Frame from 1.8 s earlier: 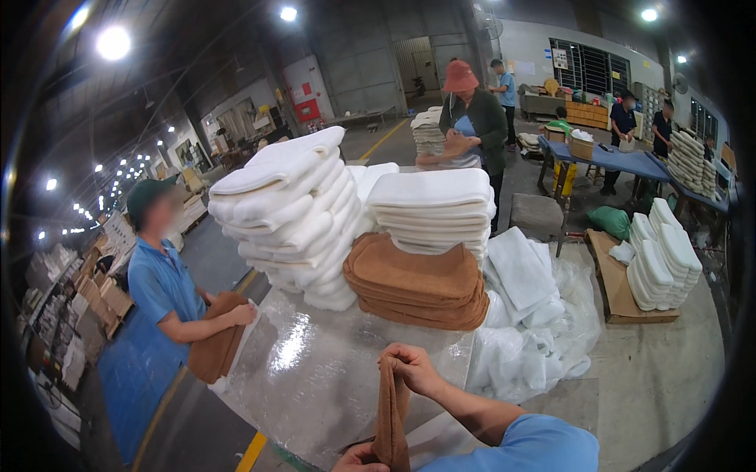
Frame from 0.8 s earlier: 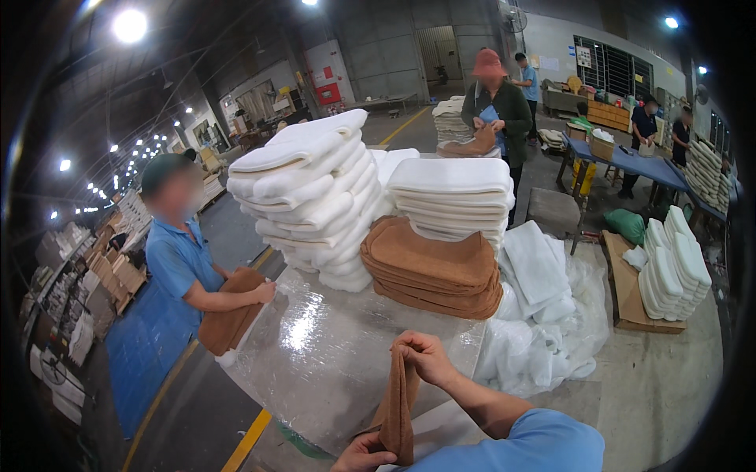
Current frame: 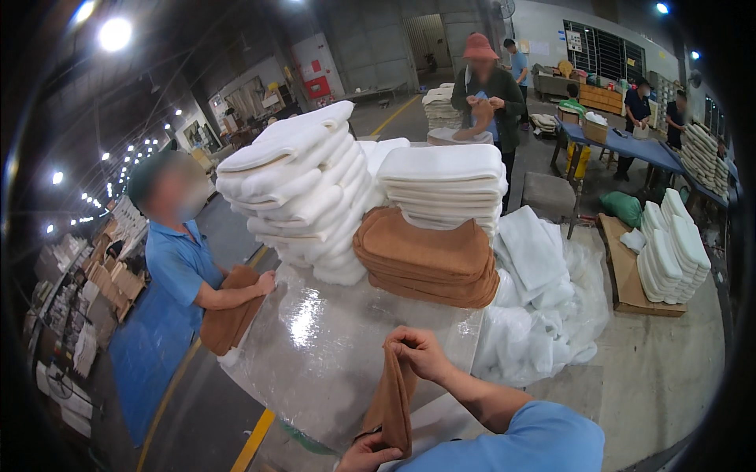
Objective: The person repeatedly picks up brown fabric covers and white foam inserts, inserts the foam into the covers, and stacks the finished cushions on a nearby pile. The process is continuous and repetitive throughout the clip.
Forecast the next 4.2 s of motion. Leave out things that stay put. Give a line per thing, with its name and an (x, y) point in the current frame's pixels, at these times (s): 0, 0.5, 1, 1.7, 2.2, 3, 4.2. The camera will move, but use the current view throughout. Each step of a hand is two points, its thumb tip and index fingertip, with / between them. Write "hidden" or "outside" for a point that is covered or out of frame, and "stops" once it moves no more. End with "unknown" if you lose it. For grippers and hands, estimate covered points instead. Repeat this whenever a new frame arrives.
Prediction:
brown fabric cover: (392, 404) (393, 405) (400, 392) (367, 400) (332, 399) (350, 393) (349, 406)
left hand: (399, 452)/(405, 436) (403, 461)/(408, 447) (367, 448)/(375, 417) (325, 425)/(330, 388) (374, 449)/(369, 429) (307, 400)/(327, 382) (303, 413)/(336, 398)
right hand: (388, 346)/(384, 345) (387, 351)/(385, 350) (391, 328)/(387, 327) (371, 385)/(358, 350) (300, 347)/(309, 338) (393, 421)/(378, 385) (378, 374)/(375, 369)

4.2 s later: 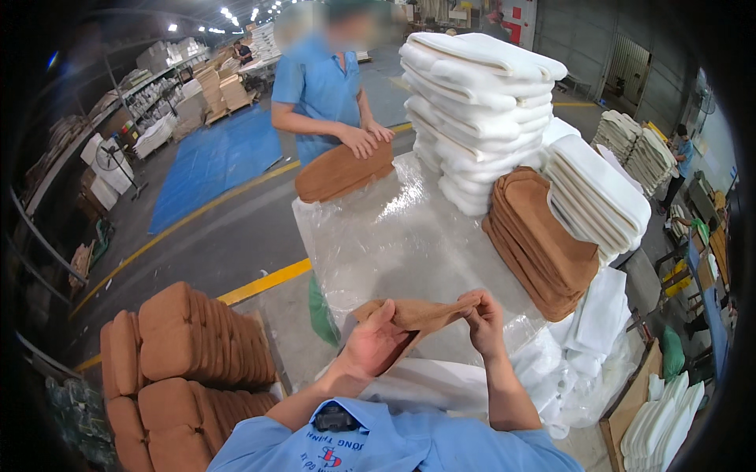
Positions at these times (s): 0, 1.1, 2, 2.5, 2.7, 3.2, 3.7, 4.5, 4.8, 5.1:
brown fabric cover: (416, 316) (400, 310) (422, 322) (448, 310) (447, 387) (430, 358) (426, 354) (413, 356) (407, 348) (395, 346)
left hand: (376, 296)/(412, 301) (363, 271)/(380, 259) (385, 329)/(414, 329) (362, 315)/(386, 312) (377, 362)/(397, 363) (363, 370)/(375, 370) (363, 354)/(376, 356) (354, 356)/(367, 349) (363, 363)/(373, 353) (357, 364)/(364, 354)
right hand: (460, 306)/(459, 299) (516, 311)/(521, 304) (493, 281)/(487, 277) (546, 287)/(543, 272) (536, 347)/(527, 353) (369, 349)/(374, 360) (373, 354)/(386, 362) (368, 347)/(381, 342) (352, 341)/(365, 343) (345, 343)/(357, 351)

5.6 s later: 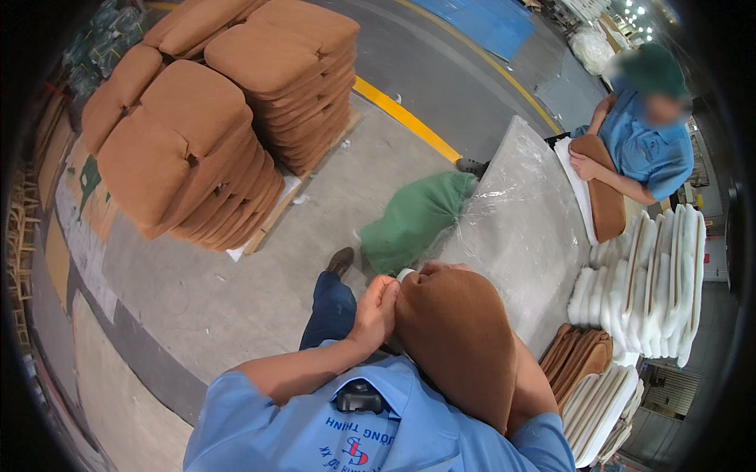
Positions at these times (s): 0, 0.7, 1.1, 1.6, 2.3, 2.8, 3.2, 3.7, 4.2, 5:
brown fabric cover: (458, 340) (453, 332) (469, 327) (485, 335) (489, 349) (491, 352) (479, 343) (466, 361) (460, 388) (444, 420)
left hand: (396, 285)/(400, 291) (395, 304)/(409, 266) (396, 297)/(413, 287) (405, 283)/(416, 277) (418, 283)/(420, 281) (423, 276)/(434, 279) (414, 273)/(426, 274) (443, 246)/(456, 244) (429, 281)/(420, 284) (460, 410)/(456, 419)
right hand: (420, 291)/(421, 287) (521, 350)/(510, 327) (512, 408)/(516, 408) (543, 395)/(541, 399) (532, 402)/(532, 408) (526, 419)/(526, 415) (507, 442)/(512, 442) (464, 460)/(471, 464) (447, 468)/(453, 470) (429, 447)/(447, 456)

